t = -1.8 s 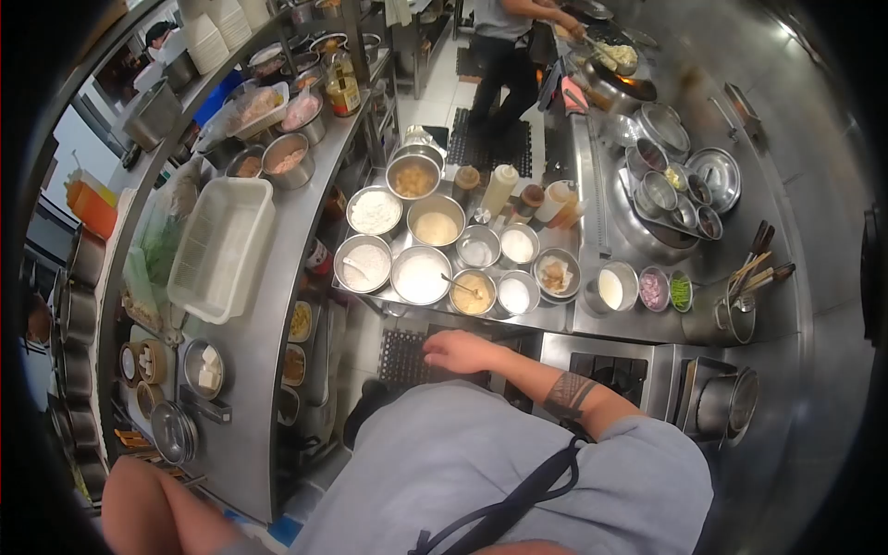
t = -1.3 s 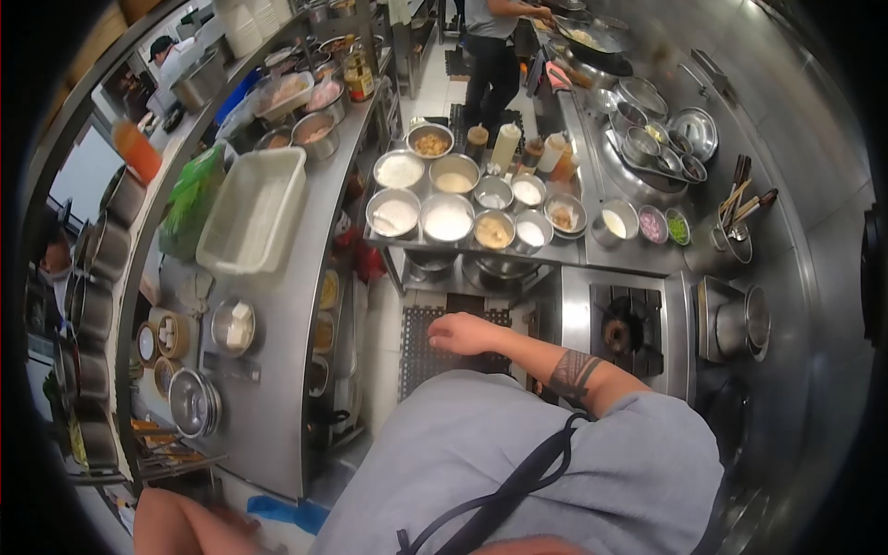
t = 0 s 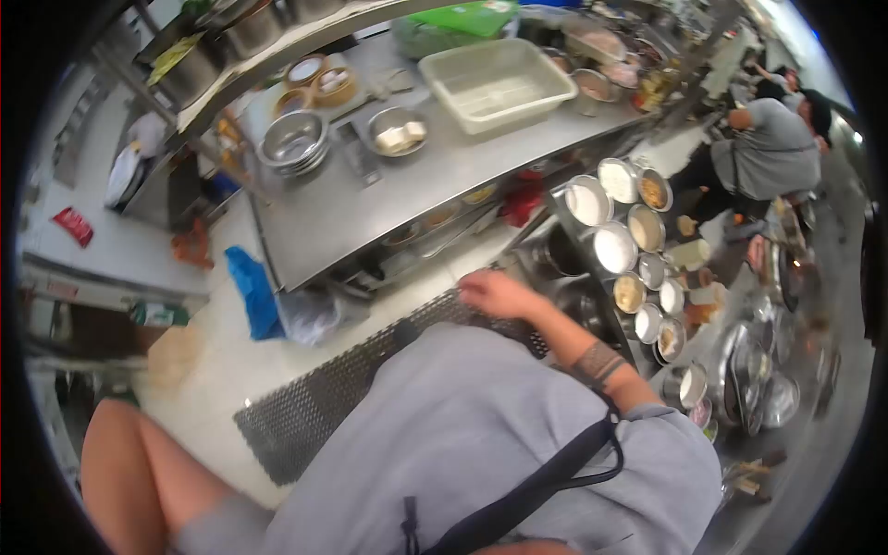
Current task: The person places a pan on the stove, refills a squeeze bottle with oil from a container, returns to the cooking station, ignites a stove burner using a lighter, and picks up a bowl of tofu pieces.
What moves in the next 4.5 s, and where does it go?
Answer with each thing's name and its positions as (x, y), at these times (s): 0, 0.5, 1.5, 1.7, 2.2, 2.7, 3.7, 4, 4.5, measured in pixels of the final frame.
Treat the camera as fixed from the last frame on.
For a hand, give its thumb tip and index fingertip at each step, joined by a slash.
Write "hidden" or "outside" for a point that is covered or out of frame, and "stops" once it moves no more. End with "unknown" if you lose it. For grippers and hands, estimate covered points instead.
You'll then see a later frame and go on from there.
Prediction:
left hand: (307, 553)/(306, 543) (359, 511)/(323, 451) (379, 221)/(388, 214) (392, 139)/(395, 123) (423, 138)/(424, 125) (427, 134)/(428, 123) (394, 336)/(412, 344) (264, 398)/(281, 406) (341, 298)/(348, 292)
right hand: (465, 295)/(463, 283) (534, 251)/(531, 244) (436, 385)/(440, 386) (426, 406)/(430, 407) (415, 438)/(419, 441) (420, 433)/(424, 435) (441, 427)/(436, 430) (456, 408)/(452, 413) (444, 408)/(441, 413)

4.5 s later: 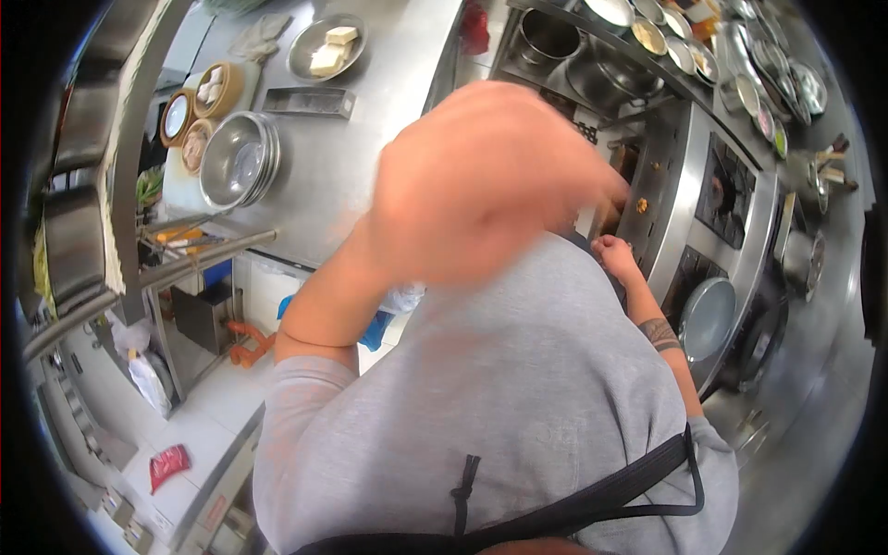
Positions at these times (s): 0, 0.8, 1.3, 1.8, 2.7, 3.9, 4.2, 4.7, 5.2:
small black frying pan with wooden handle: hidden hidden hidden (606, 180) (716, 193) (764, 280) (789, 303) (785, 303) (798, 332)
long steel serving spoon with wooden handle: hidden hidden hidden hidden (691, 366) (741, 392) (760, 376) (759, 371) (761, 368)
left hand: (579, 200)/(591, 181) (478, 217)/(473, 201) (515, 194)/(513, 187) (542, 194)/(539, 190) (651, 218)/(651, 214) (740, 250)/(737, 242) (768, 273)/(765, 264) (763, 281)/(759, 272) (778, 315)/(779, 305)
right hand: (593, 244)/(593, 250) (571, 232)/(571, 239) (625, 191)/(624, 197) (568, 205)/(566, 209) (627, 371)/(626, 371) (712, 388)/(703, 387) (742, 383)/(732, 385) (744, 382)/(734, 385) (747, 379)/(744, 378)

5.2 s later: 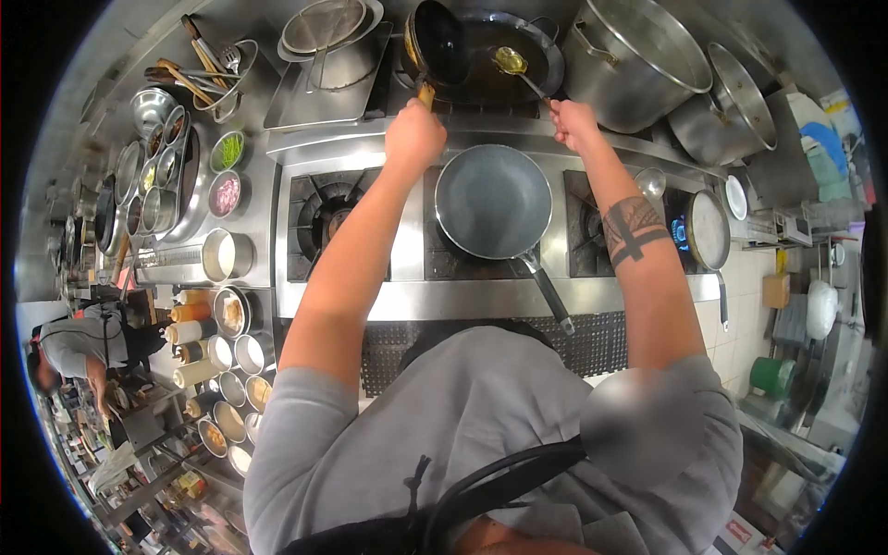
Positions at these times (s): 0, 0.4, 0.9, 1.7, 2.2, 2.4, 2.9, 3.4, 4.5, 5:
small black frying pan with wooden handle: (437, 46) (453, 43) (453, 38) (450, 45) (449, 42) (441, 44) (445, 48) (472, 52) (544, 197) (470, 254)
long steel serving spoon with wooden handle: (524, 76) (514, 50) (539, 51) (504, 39) (536, 56) (525, 77) (505, 37) (528, 62) (597, 220) (585, 211)
left hand: (435, 117)/(419, 118) (460, 95)/(448, 105) (463, 92)/(457, 107) (459, 96)/(453, 112) (458, 94)/(453, 109) (450, 96)/(444, 111) (455, 96)/(451, 111) (477, 119)/(468, 135) (556, 281)/(548, 290) (504, 333)/(502, 340)
right hand: (551, 100)/(551, 109) (552, 79)/(554, 93) (564, 87)/(573, 93) (543, 67)/(545, 81) (558, 88)/(566, 97) (548, 98)/(552, 111) (543, 64)/(545, 77) (551, 124)/(564, 116) (606, 259)/(596, 264) (567, 286)/(571, 279)

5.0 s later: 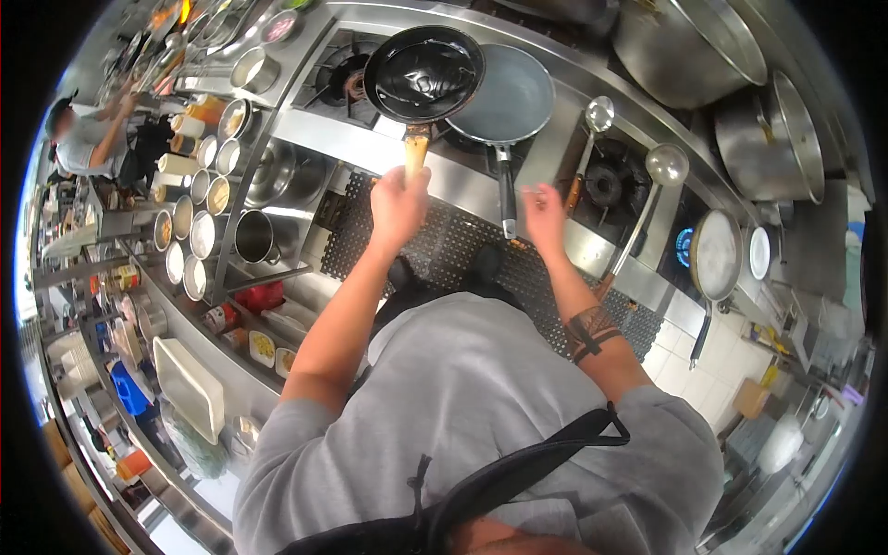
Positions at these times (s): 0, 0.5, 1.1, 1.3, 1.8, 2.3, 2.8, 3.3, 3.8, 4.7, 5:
small black frying pan with wooden handle: (423, 78) (326, 80) (362, 75) (423, 86) (481, 111) (472, 113) stops
large blue-gray frying pan: (505, 94) (435, 63) (346, 56) stops
red and yellow long-neck lighter: hidden hidden hidden hidden hidden hidden outside outside outside (513, 205) (522, 179)
left hand: (425, 170)/(423, 183) (331, 170)/(333, 182) (347, 152)/(343, 160) (401, 157)/(397, 160) (471, 174)/(463, 178) (403, 239)/(383, 232) (329, 490)/(325, 486) outside outside (436, 232)/(418, 220) (434, 201)/(424, 194)
right hand: (529, 193)/(539, 193) (408, 175)/(416, 169) (337, 161)/(346, 166) (419, 239)/(428, 249) (522, 277)/(531, 280) (483, 271)/(492, 265) (390, 345)/(389, 334) (408, 413)/(405, 403) (400, 393)/(400, 384) (514, 231)/(521, 219) (533, 191)/(540, 189)

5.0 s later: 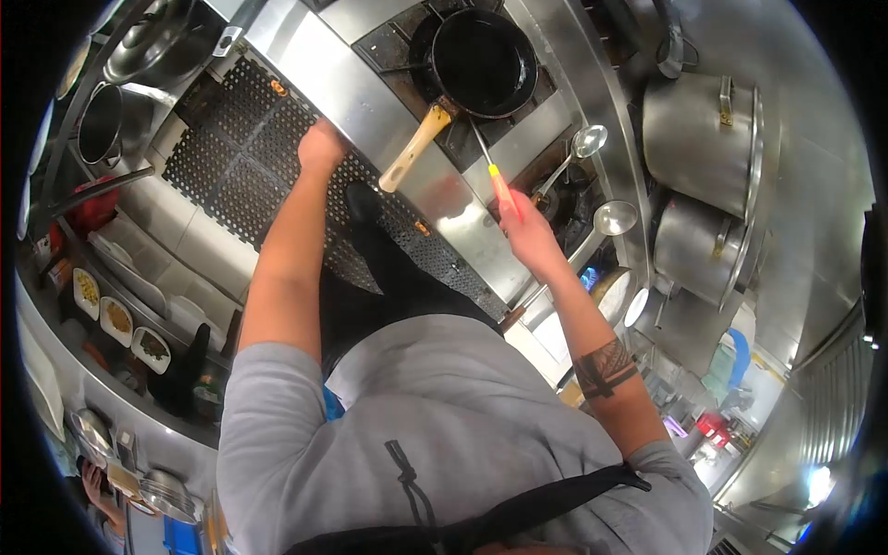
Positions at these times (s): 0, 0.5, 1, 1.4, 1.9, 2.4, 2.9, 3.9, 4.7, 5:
red and yellow long-neck lighter: (501, 187) (491, 151) (490, 176) (265, 381) outside outside hidden hidden hidden hidden
left hand: (341, 141)/(330, 126) (322, 182)/(304, 165) (265, 341)/(259, 338) (272, 384)/(276, 358) outside outside outside (234, 498)/(243, 495) (201, 443)/(213, 446) (183, 434)/(196, 440)
right hand: (502, 205)/(502, 199) (496, 156)/(503, 162) (488, 176)/(497, 183) (298, 379)/(291, 352) (235, 472)/(218, 454) (238, 462)/(227, 442) (245, 305)/(254, 296) (322, 125)/(327, 135) (333, 131)/(335, 137) (326, 142)/(323, 151)

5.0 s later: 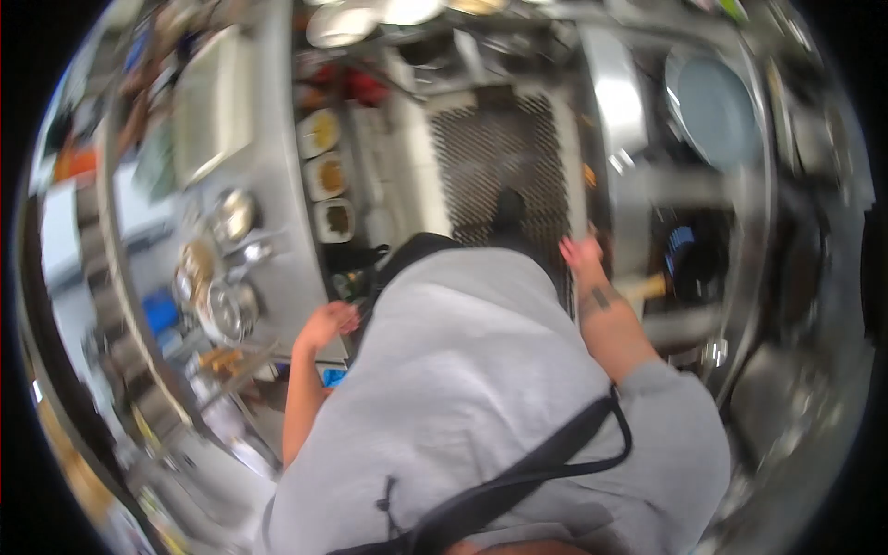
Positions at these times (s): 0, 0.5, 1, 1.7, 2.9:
steel bowl of tofu pieces: (233, 215) (233, 215) (239, 206) (359, 460) outside
white tofu block: (235, 200) (235, 200) (243, 196) (351, 473) outside
left hand: (353, 306)/(353, 316) (252, 221)/(263, 215) (257, 225)/(265, 213) (380, 462)/(376, 450) (514, 553)/(512, 547)
right hand: (586, 231)/(577, 231) (502, 153)/(507, 157) (301, 172)/(283, 158) (359, 470)/(347, 465) outside

